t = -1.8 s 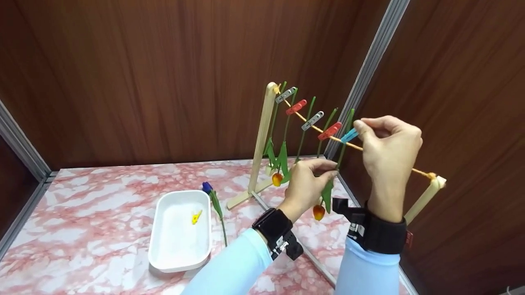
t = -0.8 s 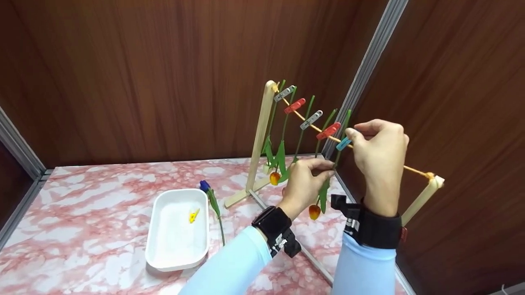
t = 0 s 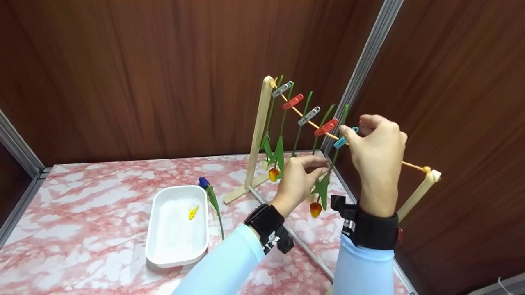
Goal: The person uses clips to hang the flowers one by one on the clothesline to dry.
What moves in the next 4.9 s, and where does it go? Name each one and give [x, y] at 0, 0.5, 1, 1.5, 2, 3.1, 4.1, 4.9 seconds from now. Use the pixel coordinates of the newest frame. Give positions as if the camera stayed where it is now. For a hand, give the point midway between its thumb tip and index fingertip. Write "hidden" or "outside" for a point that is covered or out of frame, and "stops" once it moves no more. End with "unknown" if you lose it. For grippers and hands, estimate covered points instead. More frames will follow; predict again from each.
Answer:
yellow clothespin: [193, 212] [193, 212] [193, 212] [193, 212] [193, 212] [195, 224] [204, 226] [211, 234]
left hand: [332, 163] [292, 165] [215, 198] [193, 215] [202, 214] [194, 220] [217, 228] [225, 237]
right hand: [355, 119] [348, 126] [274, 200] [249, 213] [239, 234] [238, 241] [217, 218] [219, 228]

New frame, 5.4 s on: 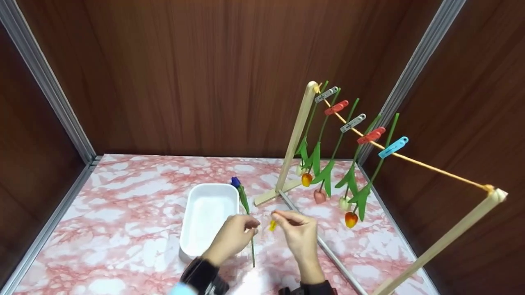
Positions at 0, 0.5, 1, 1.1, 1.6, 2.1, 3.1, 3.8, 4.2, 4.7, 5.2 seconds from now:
yellow clothespin: [273, 225] [288, 230] [293, 238] [292, 238] [290, 244] [323, 227] [403, 172] [426, 150] [415, 158] [418, 157] hidden
blue artificial tulip: [247, 208] [247, 209] [255, 221] [253, 222] [251, 218] [250, 205] [351, 222] [392, 207] [390, 206] [391, 206] hidden
left hand: [264, 226] [263, 244] [269, 247] [269, 241] [270, 231] [281, 203] [366, 199] [407, 187] stops
right hand: [277, 211] [295, 216] [299, 224] [299, 225] [297, 230] [333, 217] [426, 155] [447, 124] [432, 134] [430, 140] unknown

